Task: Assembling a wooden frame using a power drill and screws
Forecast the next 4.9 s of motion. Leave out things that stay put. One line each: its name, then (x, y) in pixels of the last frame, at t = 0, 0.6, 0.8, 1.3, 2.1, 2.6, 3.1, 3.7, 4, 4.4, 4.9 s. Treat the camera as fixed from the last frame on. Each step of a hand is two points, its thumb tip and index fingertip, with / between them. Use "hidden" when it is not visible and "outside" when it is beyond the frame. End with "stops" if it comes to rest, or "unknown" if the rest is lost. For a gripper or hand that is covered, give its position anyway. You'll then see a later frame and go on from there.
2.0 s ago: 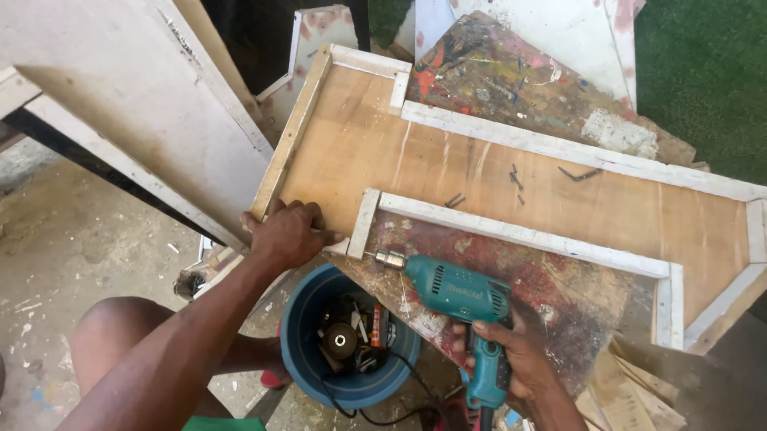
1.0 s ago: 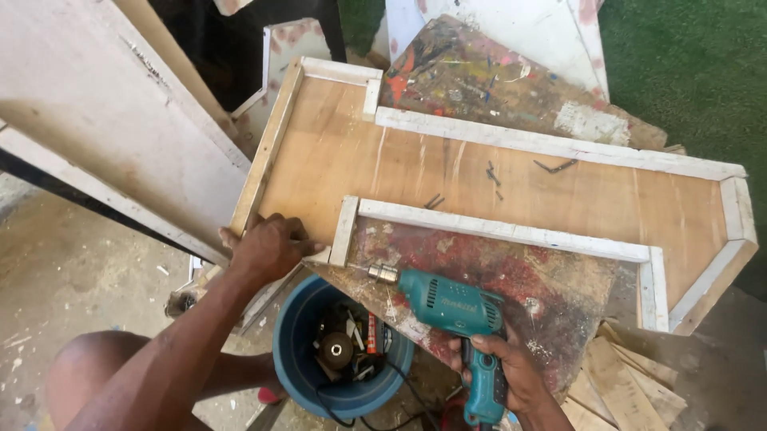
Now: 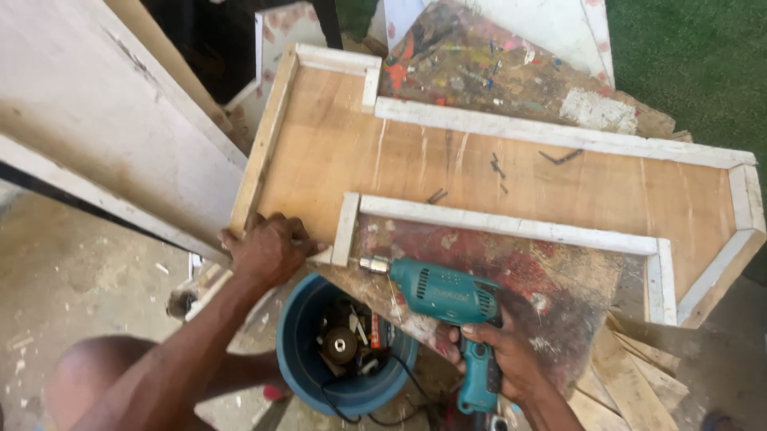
teal power drill: (448, 297) (449, 301) (448, 302) (458, 313) (450, 316) (447, 312) (453, 314) (452, 310) (456, 312) (458, 298) (455, 300)
right hand: (467, 338)/(464, 305) (466, 335)/(466, 303) (464, 335)/(465, 298) (479, 347)/(464, 316) (468, 352)/(453, 321) (468, 352)/(459, 317) (474, 352)/(459, 321) (472, 349)/(457, 315) (477, 349)/(464, 318) (482, 333)/(464, 308) (477, 335)/(465, 307)

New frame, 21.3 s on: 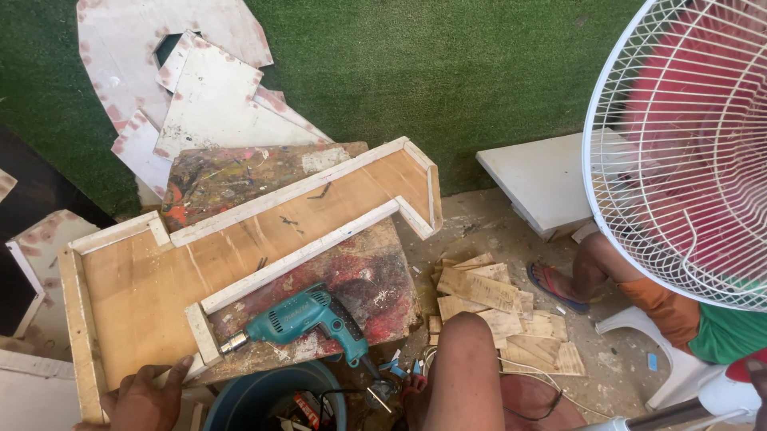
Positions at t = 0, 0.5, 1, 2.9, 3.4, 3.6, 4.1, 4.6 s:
white stand fan with red blades: hidden (721, 168) (739, 173) (609, 177) (609, 177) (609, 177) hidden hidden
left hand: (185, 359)/(165, 374) (187, 361)/(165, 373) (184, 364)/(161, 373) (185, 363)/(160, 379) (186, 362)/(163, 378) (182, 366)/(161, 379) (194, 388)/(197, 389) (199, 365)/(172, 354)

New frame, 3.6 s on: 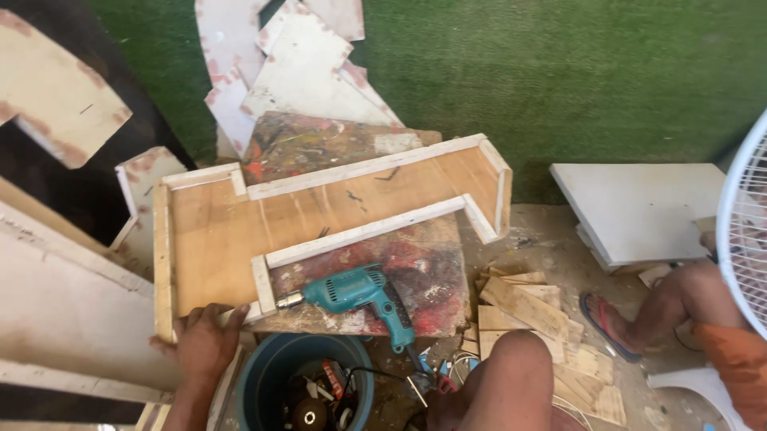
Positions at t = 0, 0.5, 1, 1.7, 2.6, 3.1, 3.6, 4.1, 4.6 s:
teal power drill: (355, 289) (355, 289) (347, 285) (347, 287) (401, 278) (386, 329) (371, 336) (364, 345) (384, 325)
left hand: (242, 308)/(221, 315) (254, 331)/(254, 332) (257, 311)/(236, 296) (253, 314)/(236, 298) (258, 317)/(238, 297) (289, 240)/(297, 237) (292, 249)/(306, 241) (314, 253)/(320, 249) (301, 249)/(326, 251)

